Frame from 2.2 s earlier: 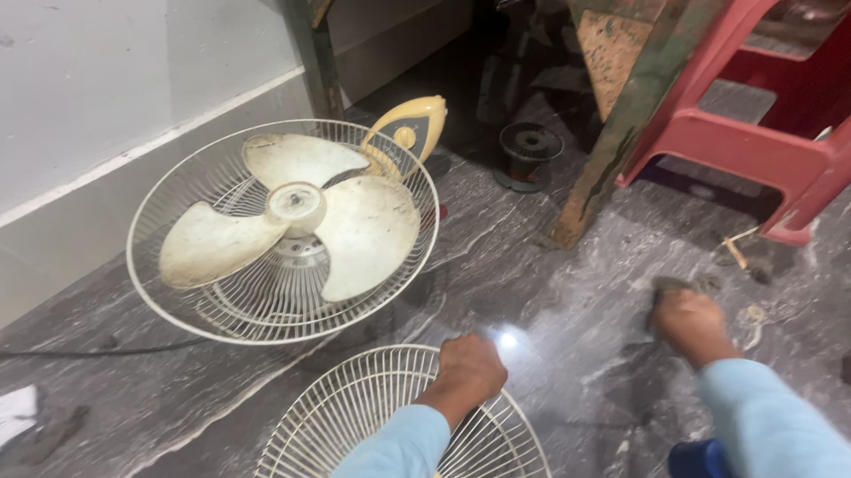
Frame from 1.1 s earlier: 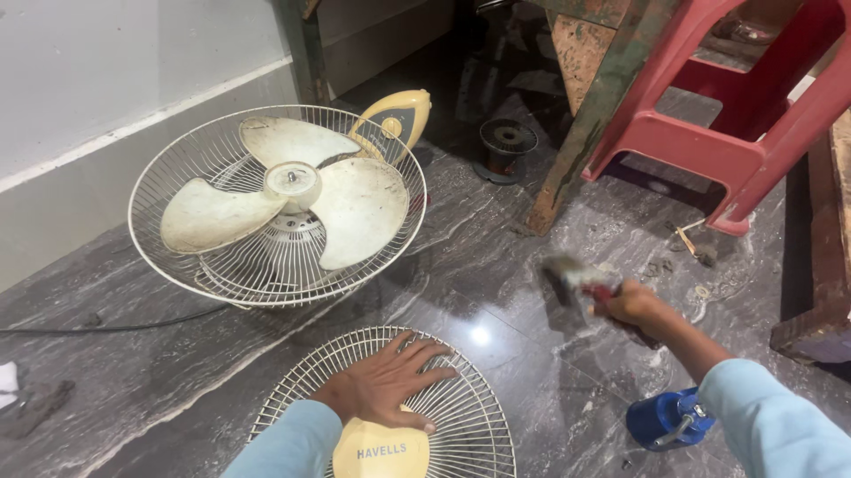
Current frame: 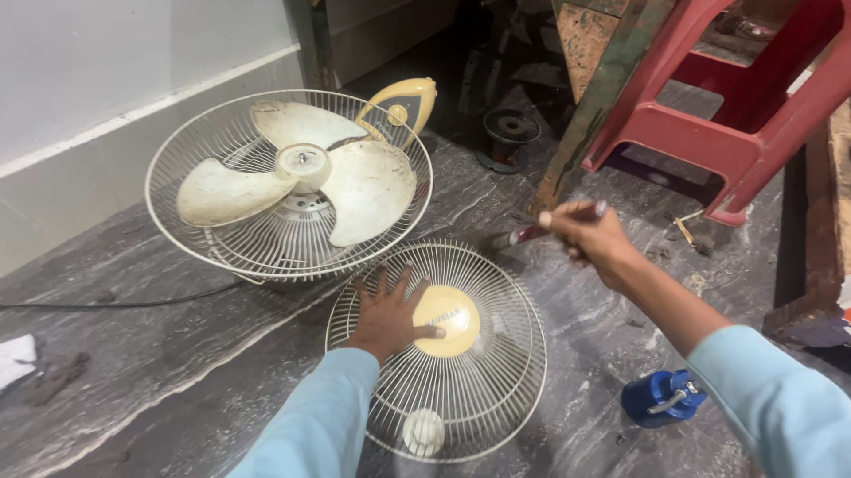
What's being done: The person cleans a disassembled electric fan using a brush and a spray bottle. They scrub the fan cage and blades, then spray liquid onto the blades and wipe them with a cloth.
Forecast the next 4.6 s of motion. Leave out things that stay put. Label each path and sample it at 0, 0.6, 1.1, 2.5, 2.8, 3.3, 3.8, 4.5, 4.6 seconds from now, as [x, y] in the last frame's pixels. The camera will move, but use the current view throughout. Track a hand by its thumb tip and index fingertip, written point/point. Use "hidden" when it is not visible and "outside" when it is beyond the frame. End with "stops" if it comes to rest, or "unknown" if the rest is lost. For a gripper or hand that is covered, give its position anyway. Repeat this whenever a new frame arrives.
white wire front fan grille with yellow badge: [444, 325] [468, 304] [473, 318] [572, 276] [612, 214] [490, 325] [461, 309] [462, 296] [463, 297]
paintbrush with dark red handle: [535, 231] [553, 238] [570, 250] [683, 278] [682, 276] [661, 243] [596, 227] [524, 229] [515, 254]
left hand: [444, 337]/[425, 279] [464, 319]/[435, 268] [441, 298]/[369, 285] [428, 221]/[436, 243] [481, 151]/[479, 200] [453, 345]/[442, 323] [445, 365]/[426, 312] [439, 383]/[437, 312] [441, 384]/[439, 312]
right hand: [547, 217]/[554, 224] [557, 215]/[555, 225] [571, 265]/[581, 268] [703, 219]/[690, 227] [725, 212]/[715, 218] [717, 173]/[682, 189] [602, 179]/[602, 204] [528, 227]/[523, 223] [517, 238]/[513, 243]

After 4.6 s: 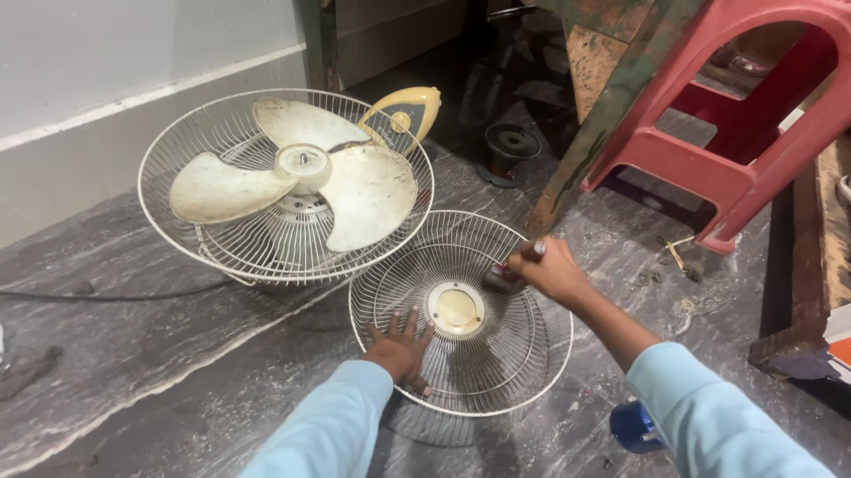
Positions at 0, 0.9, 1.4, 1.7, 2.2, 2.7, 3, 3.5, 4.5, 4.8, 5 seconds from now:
white wire front fan grille with yellow badge: [457, 309] [465, 313] [466, 295] [467, 298] [465, 305] [468, 320] [466, 324] [471, 306] [478, 301] [479, 300] [489, 300]
paintbrush with dark red handle: [513, 270] [546, 285] [539, 277] [550, 286] [535, 308] [494, 317] [470, 312] [447, 312] [572, 274] [565, 285] [522, 322]
left hand: [430, 397]/[432, 323] [429, 400]/[437, 322] [456, 387]/[444, 310] [451, 387]/[445, 314] [447, 396]/[443, 322] [440, 404]/[419, 343] [408, 447]/[419, 385] [440, 417]/[432, 386] [451, 406]/[440, 380] [452, 398]/[441, 379] [438, 395]/[439, 373]
right hand: [517, 254]/[512, 258] [545, 254]/[545, 261] [555, 259]/[544, 269] [564, 247]/[560, 260] [537, 272]/[540, 288] [505, 323]/[511, 329] [486, 340]/[494, 318] [445, 314]/[470, 305] [564, 296]/[583, 271] [547, 306]/[557, 276] [517, 349]/[515, 324]

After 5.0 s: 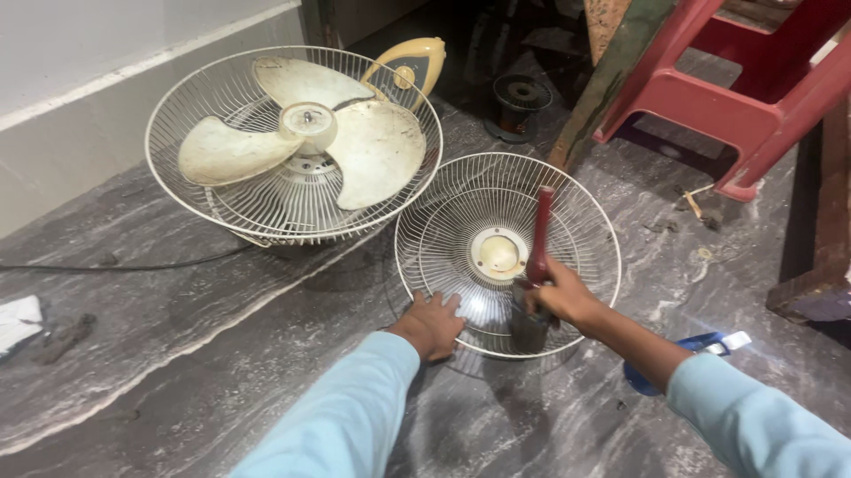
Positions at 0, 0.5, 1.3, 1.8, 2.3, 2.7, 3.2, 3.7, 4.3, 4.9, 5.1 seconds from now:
white wire front fan grille with yellow badge: [501, 254] [493, 248] [492, 250] [495, 254] [497, 259] [496, 260] [493, 265] [490, 270] stops
paintbrush with dark red handle: [536, 274] [546, 253] [534, 253] [493, 233] [518, 229] [526, 253] [479, 341] [463, 354] [449, 295] [524, 235] [524, 233]
left hand: [455, 347]/[455, 327] [458, 330]/[462, 323] [441, 319]/[444, 308] [418, 310]/[425, 312] [414, 307]/[417, 308] [412, 310]/[414, 312] [417, 322]/[420, 321] [415, 332]/[423, 323] [388, 277]/[434, 255] [418, 187]/[359, 138] [424, 188]/[380, 138]
right hand: [532, 299]/[528, 276] [545, 278]/[537, 270] [533, 279]/[532, 282] [494, 246]/[494, 240] [507, 246]/[508, 240] [524, 273]/[524, 264] [503, 339]/[506, 334] [478, 355]/[459, 321] [469, 317]/[476, 305] [504, 244]/[514, 234] [509, 242]/[517, 235]

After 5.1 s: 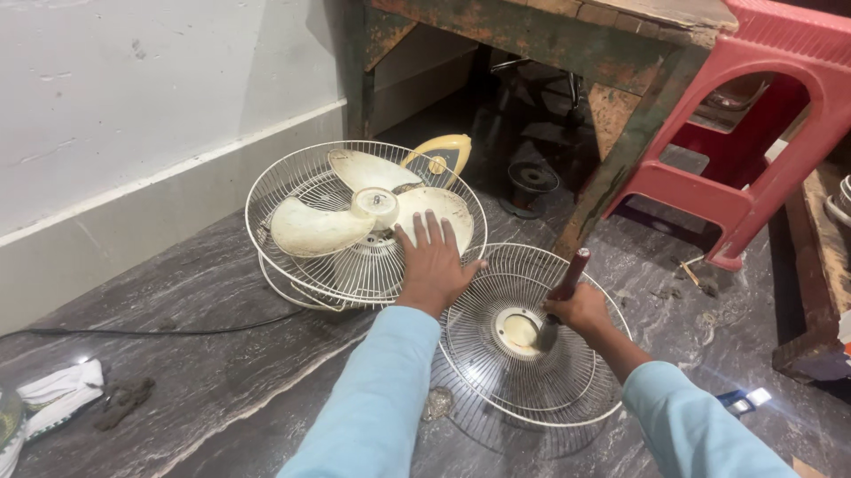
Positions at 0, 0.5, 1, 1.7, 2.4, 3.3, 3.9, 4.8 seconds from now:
paintbrush with dark red handle: [560, 299] [523, 241] [504, 166] [496, 158] [491, 167] [463, 165] [470, 147] [489, 167]
left hand: [487, 260]/[446, 218] [481, 285]/[494, 260] [418, 233]/[385, 193] [424, 233]/[396, 198] [400, 229]/[398, 195] [401, 232]/[401, 193] [389, 230]/[401, 197] [391, 223]/[395, 195]
right hand: [547, 307]/[552, 300] [501, 255]/[511, 250] [483, 162]/[493, 153] [477, 172]/[494, 171] [482, 182]/[483, 174] [448, 169]/[466, 172] [450, 144]/[453, 142] [471, 166]/[472, 166]

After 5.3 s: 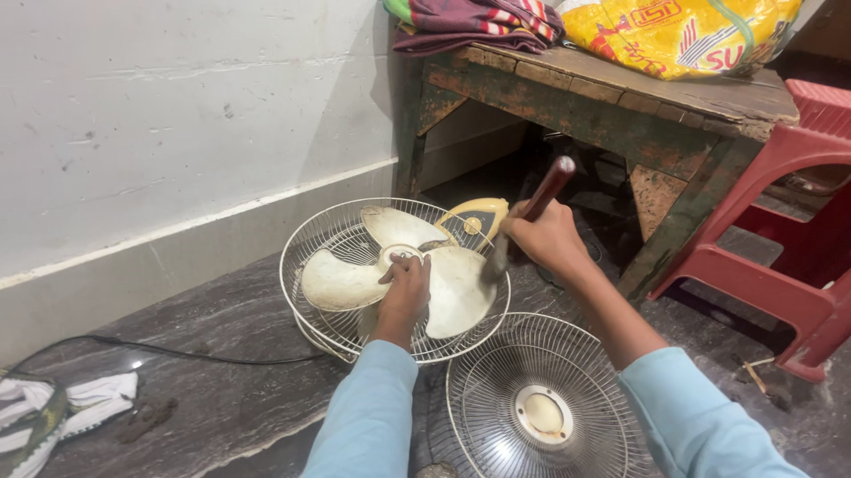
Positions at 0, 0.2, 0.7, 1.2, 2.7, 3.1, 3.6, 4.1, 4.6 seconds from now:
paintbrush with dark red handle: [524, 220] [507, 243] [509, 224] [493, 263] [481, 261] [477, 276] [496, 268] [471, 281] [476, 278]
left hand: [414, 283]/[424, 253] [419, 284]/[426, 255] [419, 284]/[425, 255] [416, 281]/[422, 253] [402, 282]/[402, 266] stops
right hand: [505, 233]/[505, 237] [490, 242]/[493, 242] [492, 226]/[488, 226] [476, 263]/[475, 264] [460, 252]/[472, 249] [459, 275]/[454, 285] [481, 259]/[487, 277] [449, 280]/[456, 293] [443, 291]/[458, 306]

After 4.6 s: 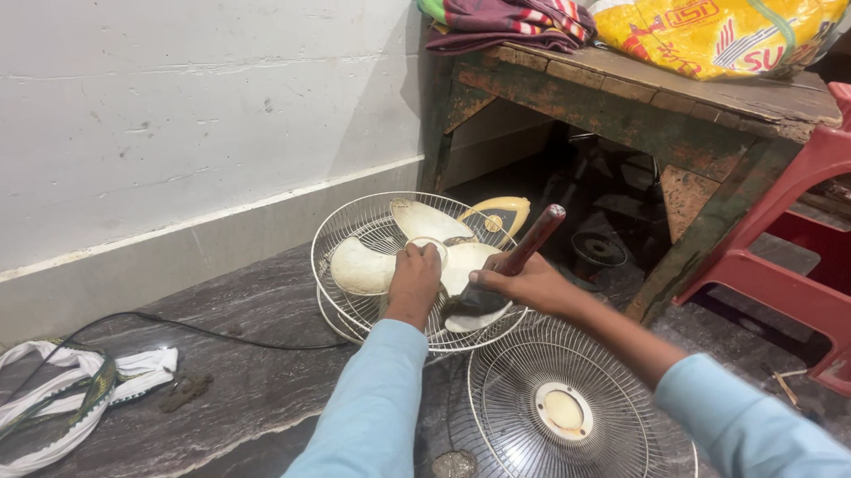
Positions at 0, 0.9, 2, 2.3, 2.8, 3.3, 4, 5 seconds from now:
paintbrush with dark red handle: [505, 268] [526, 244] [530, 231] [538, 223] [479, 263] [481, 242] [479, 229] [479, 266]
left hand: [430, 278]/[426, 259] [432, 279]/[433, 261] [420, 279]/[423, 260] [422, 278]/[421, 260] [427, 280]/[426, 260] [423, 256]/[405, 235] [383, 259]/[376, 253] [408, 277]/[424, 257]
right hand: [473, 279]/[486, 294] [508, 249]/[515, 244] [513, 229]/[523, 234] [523, 221]/[534, 233] [450, 276]/[460, 261] [463, 255]/[478, 258] [451, 232]/[462, 237] [460, 276]/[469, 282]

